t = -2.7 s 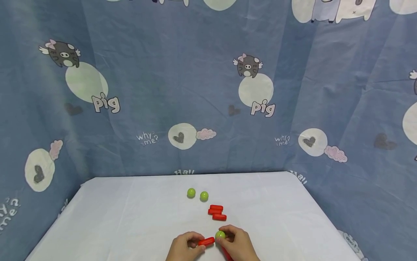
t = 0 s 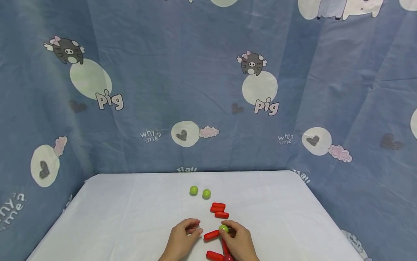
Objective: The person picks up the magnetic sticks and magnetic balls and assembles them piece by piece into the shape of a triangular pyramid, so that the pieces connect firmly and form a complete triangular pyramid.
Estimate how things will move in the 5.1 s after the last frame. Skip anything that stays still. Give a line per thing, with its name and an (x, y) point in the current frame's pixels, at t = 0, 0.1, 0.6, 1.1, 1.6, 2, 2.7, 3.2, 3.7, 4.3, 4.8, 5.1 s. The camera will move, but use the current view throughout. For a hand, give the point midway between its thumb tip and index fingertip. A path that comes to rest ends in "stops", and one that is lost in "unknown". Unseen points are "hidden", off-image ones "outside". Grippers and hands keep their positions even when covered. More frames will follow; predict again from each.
green magnetic ball: (194, 190) (194, 190) (194, 190) (194, 190) (194, 190) (194, 190) (194, 190) (193, 189) (194, 191) (193, 198) (193, 207) (193, 214)
left hand: (196, 225) (194, 222) (186, 205) (185, 198) (185, 193) (187, 189) (189, 188) (189, 188) (189, 189) (189, 196) (189, 205) (190, 211)

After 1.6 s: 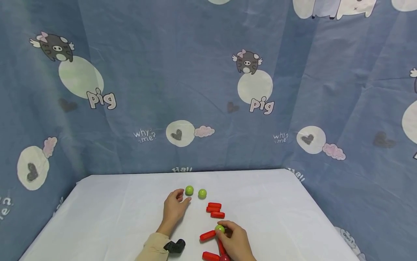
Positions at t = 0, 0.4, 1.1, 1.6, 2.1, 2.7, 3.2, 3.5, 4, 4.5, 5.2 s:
green magnetic ball: (189, 190) (189, 190) (190, 190) (189, 190) (189, 191) (188, 198) (188, 208) (189, 215) (191, 226) (192, 234) (194, 237)
left hand: (181, 193) (183, 189) (184, 189) (185, 188) (184, 189) (184, 196) (184, 205) (186, 212) (188, 223) (190, 230) (192, 234)

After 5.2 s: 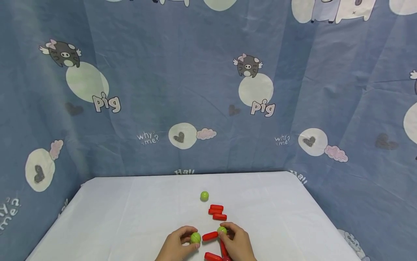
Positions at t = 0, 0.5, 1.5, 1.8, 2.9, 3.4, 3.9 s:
right hand: (212, 227) (212, 227) (212, 227) (211, 226) (216, 229) (217, 253) (218, 256)

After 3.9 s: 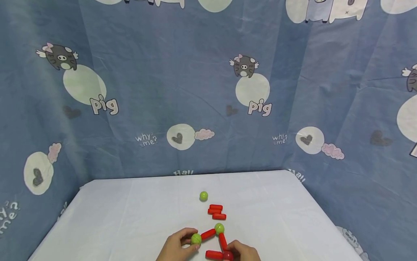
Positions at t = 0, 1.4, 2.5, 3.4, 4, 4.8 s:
red magnetic stick: (208, 234) (208, 237) (205, 239) (201, 239) stops
green magnetic ball: (220, 228) (217, 227) (212, 228) (207, 227) stops
green magnetic ball: (196, 239) (198, 247) (197, 251) stops
red magnetic stick: (223, 241) (221, 241) (218, 241) (214, 238) stops
dark red magnetic ball: (228, 256) (226, 254) (225, 253) (222, 250) stops
left hand: (195, 237) (194, 244) (193, 250) (192, 251) stops
right hand: (218, 255) (217, 252) (214, 252) (213, 249) (234, 224) (224, 221)

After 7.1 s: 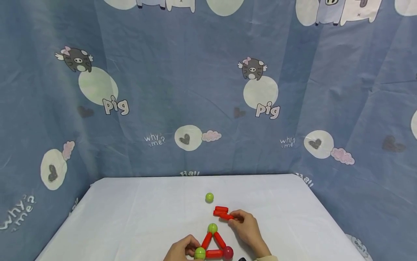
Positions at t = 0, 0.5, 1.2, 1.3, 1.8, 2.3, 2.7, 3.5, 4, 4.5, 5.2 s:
red magnetic stick: (227, 216) (229, 213) (226, 211) (225, 211) (225, 208) (222, 209) (218, 211) (215, 216) (215, 219) stops
right hand: (223, 217) (225, 212) (222, 206) (221, 206) (221, 202) (217, 203) (214, 205) (209, 211) (207, 215) stops

